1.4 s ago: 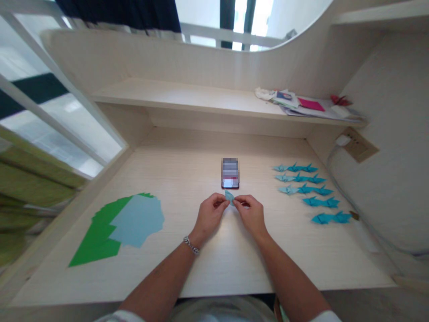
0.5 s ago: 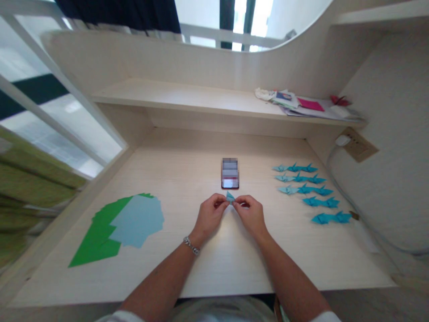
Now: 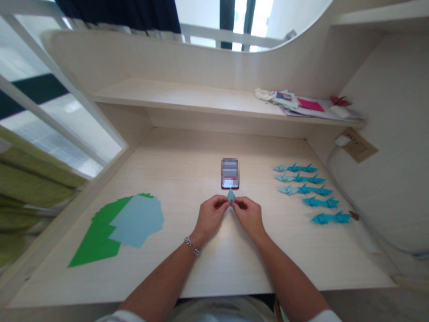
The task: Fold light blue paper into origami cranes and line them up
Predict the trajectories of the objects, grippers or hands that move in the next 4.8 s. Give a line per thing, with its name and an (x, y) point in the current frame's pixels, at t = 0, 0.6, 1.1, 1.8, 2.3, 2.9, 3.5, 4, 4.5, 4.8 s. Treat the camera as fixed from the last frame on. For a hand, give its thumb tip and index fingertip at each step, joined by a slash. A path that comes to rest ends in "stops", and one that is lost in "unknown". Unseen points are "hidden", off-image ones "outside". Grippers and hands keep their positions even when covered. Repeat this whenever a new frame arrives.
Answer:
light blue folded origami paper: (231, 197) (232, 194) (237, 195) (235, 197) (235, 198) (232, 200) (232, 203) (232, 208) (233, 213) (234, 215)
left hand: (229, 203)/(231, 201) (230, 203)/(234, 200) (234, 206)/(236, 200) (233, 206)/(236, 201) (231, 203)/(235, 201) (229, 201)/(229, 197) (230, 202)/(231, 199) (233, 204)/(232, 205) (236, 208)/(236, 210) (237, 210)/(236, 213)

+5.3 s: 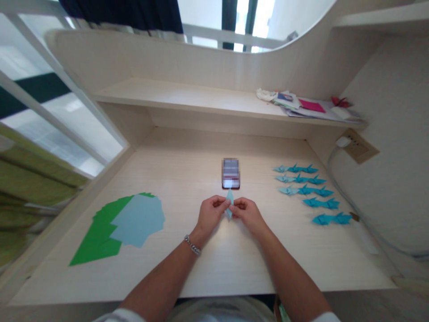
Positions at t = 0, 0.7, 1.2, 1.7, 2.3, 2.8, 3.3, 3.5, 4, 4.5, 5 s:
right hand: (231, 206)/(233, 206) (230, 209)/(233, 209) (239, 199)/(241, 195) (235, 203)/(236, 199) (235, 204)/(236, 202) (234, 209)/(234, 205) (237, 206)/(235, 206) (235, 207)/(236, 204) (234, 209)/(237, 205) stops

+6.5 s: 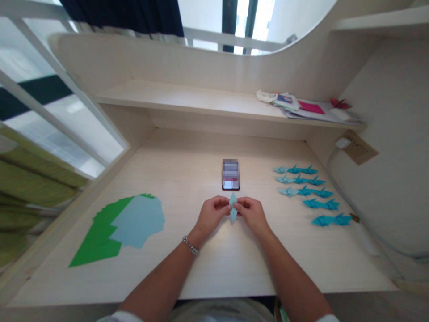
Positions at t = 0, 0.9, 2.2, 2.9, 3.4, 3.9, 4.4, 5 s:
light blue folded origami paper: (233, 207) (232, 211) (233, 213) (236, 198) (229, 199) stops

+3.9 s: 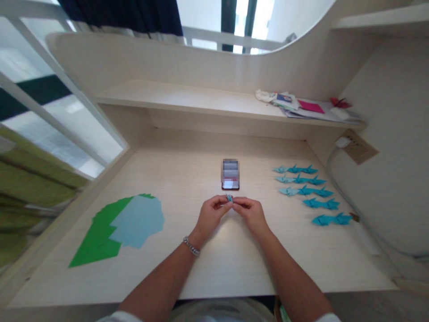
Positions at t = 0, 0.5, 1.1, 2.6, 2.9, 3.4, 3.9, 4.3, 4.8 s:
light blue folded origami paper: (229, 199) (231, 200) (231, 200) (235, 212) (232, 205) (230, 202) stops
left hand: (232, 205)/(232, 202) (231, 203)/(232, 202) (231, 203)/(231, 203) (237, 213)/(233, 206) (234, 209)/(229, 202) (232, 207)/(228, 200) (230, 204)/(230, 208) (231, 203)/(231, 205) (229, 200)/(228, 201)
right hand: (233, 207)/(232, 202) (234, 204)/(233, 199) (233, 204)/(233, 202) (234, 204)/(236, 207) (233, 205)/(233, 209) (232, 207)/(233, 208) (231, 207)/(232, 209) (232, 207)/(231, 209) (235, 181)/(235, 176)

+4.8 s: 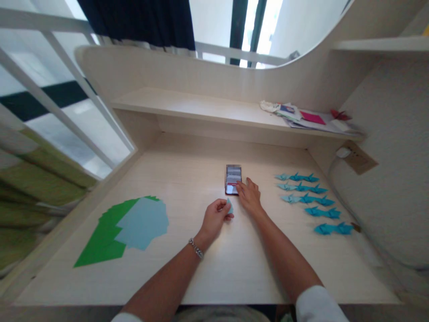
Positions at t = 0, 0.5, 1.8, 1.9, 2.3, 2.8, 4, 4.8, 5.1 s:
right hand: (238, 187)/(238, 182) (239, 197)/(236, 193) (237, 207)/(232, 204) (237, 208)/(233, 204) (236, 210)/(232, 202) (235, 211)/(233, 204) (239, 210)/(234, 210) (236, 209)/(232, 207) (237, 208)/(234, 206)

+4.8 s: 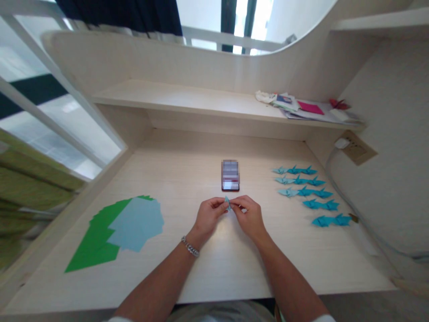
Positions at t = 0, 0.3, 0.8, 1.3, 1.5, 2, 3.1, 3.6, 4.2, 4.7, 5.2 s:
light blue folded origami paper: (227, 203) (228, 203) (228, 204) (227, 204) (228, 204) (232, 204) (231, 204) (232, 205) (231, 205) (232, 208) (232, 212)
left hand: (230, 205)/(231, 202) (230, 205)/(230, 202) (230, 205)/(231, 204) (230, 204)/(230, 208) (231, 205)/(232, 203) (232, 207)/(229, 199) (228, 201)/(228, 202) (229, 204)/(229, 202) (229, 206)/(230, 205) (230, 207)/(231, 206) (232, 208)/(230, 219)
right hand: (234, 205)/(229, 203) (234, 204)/(231, 203) (235, 206)/(232, 207) (232, 204)/(231, 205) (231, 205)/(230, 207) (233, 204)/(233, 208) (235, 201)/(234, 202) (236, 203)/(235, 199) (235, 205)/(236, 201) (233, 210)/(233, 217) (234, 207)/(235, 217)

